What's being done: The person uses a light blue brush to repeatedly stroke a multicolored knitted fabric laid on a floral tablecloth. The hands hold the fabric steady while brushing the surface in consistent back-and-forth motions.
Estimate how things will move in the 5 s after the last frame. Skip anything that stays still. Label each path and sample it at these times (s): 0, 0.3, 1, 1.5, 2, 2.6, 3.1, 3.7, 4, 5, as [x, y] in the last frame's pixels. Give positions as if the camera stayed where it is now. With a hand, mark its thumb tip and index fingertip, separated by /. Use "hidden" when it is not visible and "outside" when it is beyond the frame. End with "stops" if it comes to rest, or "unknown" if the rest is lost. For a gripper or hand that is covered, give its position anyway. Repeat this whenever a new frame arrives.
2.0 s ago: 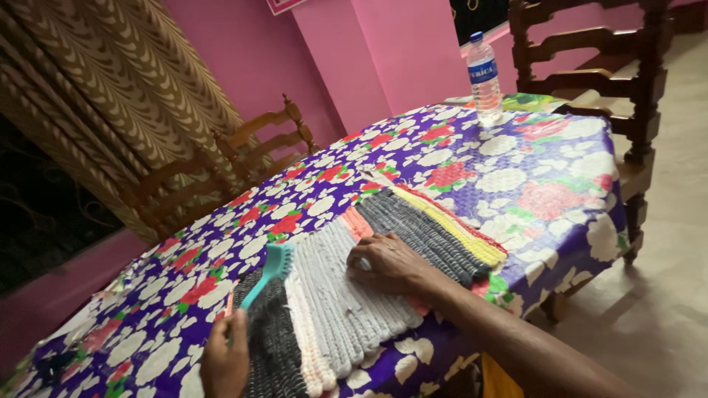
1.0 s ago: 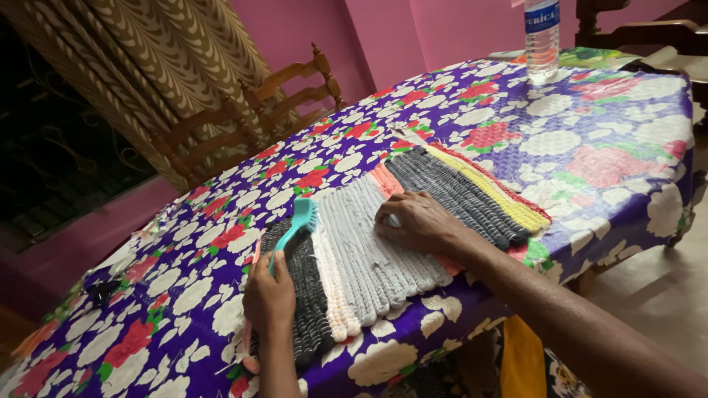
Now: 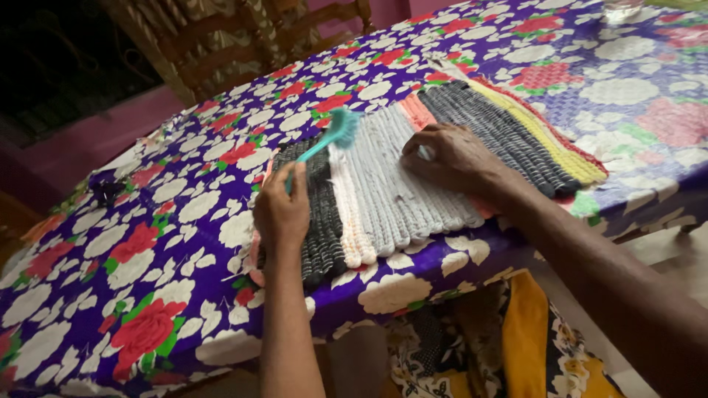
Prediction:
light blue brush: [324, 142] [304, 155] [358, 159] [361, 169] [355, 168] [349, 187] [350, 173] [328, 164] [323, 152] [348, 181]
left hand: [299, 166]/[295, 169] [285, 173]/[281, 178] [292, 162]/[300, 200] [303, 172]/[310, 200] [294, 176]/[308, 203] [289, 186]/[296, 208] [318, 178]/[306, 195] [298, 180]/[291, 197] [306, 178]/[301, 190] [287, 182]/[295, 216]

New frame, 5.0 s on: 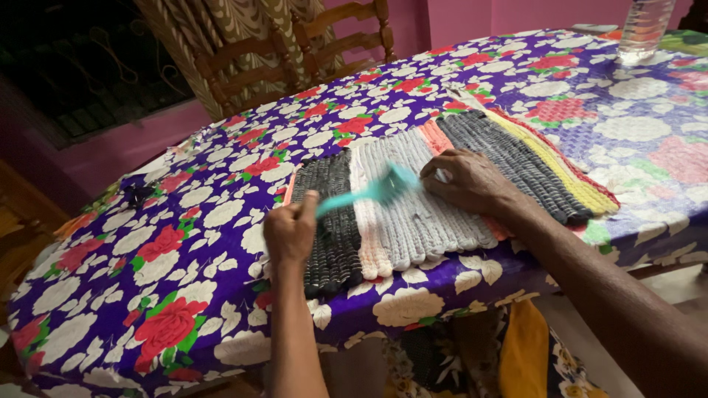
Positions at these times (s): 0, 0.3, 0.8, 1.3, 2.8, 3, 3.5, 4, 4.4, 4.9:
light blue brush: [365, 195] [322, 184] [353, 164] [362, 144] [408, 143] [399, 167] [403, 148] [410, 145] [385, 168] [387, 166]
left hand: [309, 192]/[313, 226] [284, 194]/[291, 218] [333, 199]/[333, 198] [360, 210]/[351, 181] [335, 202]/[341, 196] stops
right hand: [425, 184]/[425, 176] [424, 183]/[424, 176] [374, 204]/[373, 198] [362, 174]/[358, 182] [441, 124]/[456, 157] [427, 148]/[442, 171] [425, 153]/[434, 156] [426, 156]/[442, 165] [414, 169]/[428, 187] [413, 169]/[443, 181]

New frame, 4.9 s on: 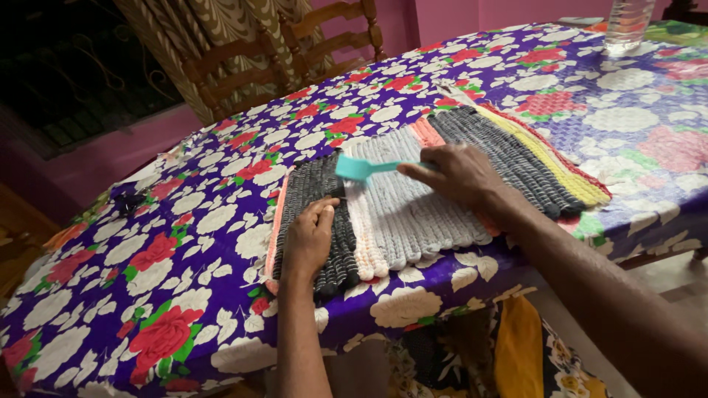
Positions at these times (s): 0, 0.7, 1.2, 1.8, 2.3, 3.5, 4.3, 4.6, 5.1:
light blue brush: [378, 168] [418, 136] [417, 137] [428, 128] [424, 129] [380, 175] [426, 123] [406, 148] [407, 145]
left hand: [328, 207]/[334, 201] [327, 205]/[334, 199] [326, 205]/[333, 200] [326, 205]/[334, 200] [325, 206]/[333, 199] [311, 193]/[313, 185] stops
right hand: [405, 170]/[435, 181] [429, 141]/[462, 163] [429, 142]/[459, 164] [440, 136]/[465, 161] [436, 138]/[462, 159] [414, 180]/[440, 192] [443, 135]/[465, 162] [433, 153]/[451, 177] [431, 151]/[453, 174]

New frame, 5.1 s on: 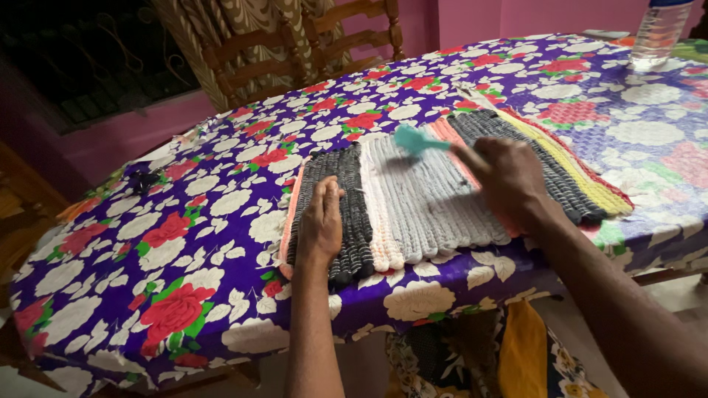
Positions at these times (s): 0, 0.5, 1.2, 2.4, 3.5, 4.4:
light blue brush: [433, 144] [436, 141] [390, 181] [349, 157] [351, 174] [358, 170]
left hand: [330, 183]/[332, 176] [330, 183]/[335, 178] [368, 195]/[359, 196] [341, 177]/[346, 178] [337, 188]/[331, 188] [339, 186]/[335, 186]
right hand: [457, 152]/[476, 177] [459, 147]/[478, 174] [426, 194]/[432, 202] [441, 189]/[441, 187] [441, 198]/[444, 194] [443, 204]/[445, 196]

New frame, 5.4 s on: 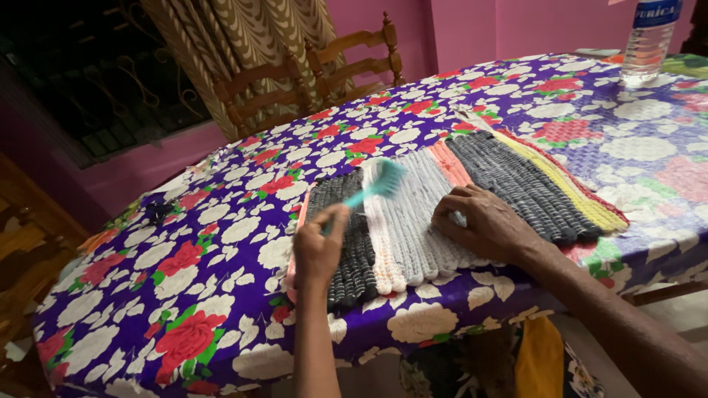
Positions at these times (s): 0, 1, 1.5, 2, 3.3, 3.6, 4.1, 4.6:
light blue brush: [364, 195] [363, 197] [383, 203] [380, 203] [327, 202] [383, 211] [363, 204] [360, 202]
left hand: [342, 210]/[343, 217] [347, 212]/[340, 229] [356, 214]/[350, 234] [357, 214]/[351, 233] [325, 209]/[319, 230] [336, 203]/[339, 241] [327, 206]/[328, 234] [319, 204]/[323, 240]

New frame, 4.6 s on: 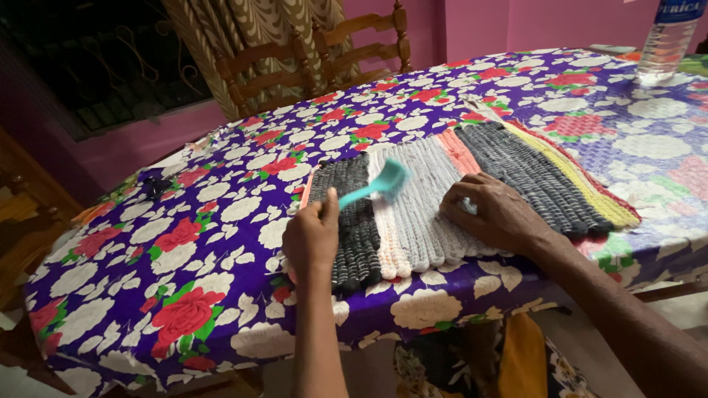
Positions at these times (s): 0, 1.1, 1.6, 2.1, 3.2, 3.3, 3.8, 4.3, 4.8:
light blue brush: [367, 190] [367, 197] [359, 192] [352, 190] [361, 177] [383, 192] [367, 184] [319, 183] [333, 187]
left hand: [326, 190]/[327, 227] [328, 197]/[328, 221] [320, 194]/[322, 218] [312, 192]/[317, 218] [339, 193]/[334, 218] [358, 200]/[347, 219] [343, 197]/[339, 218] [312, 193]/[307, 207] [322, 194]/[314, 213]

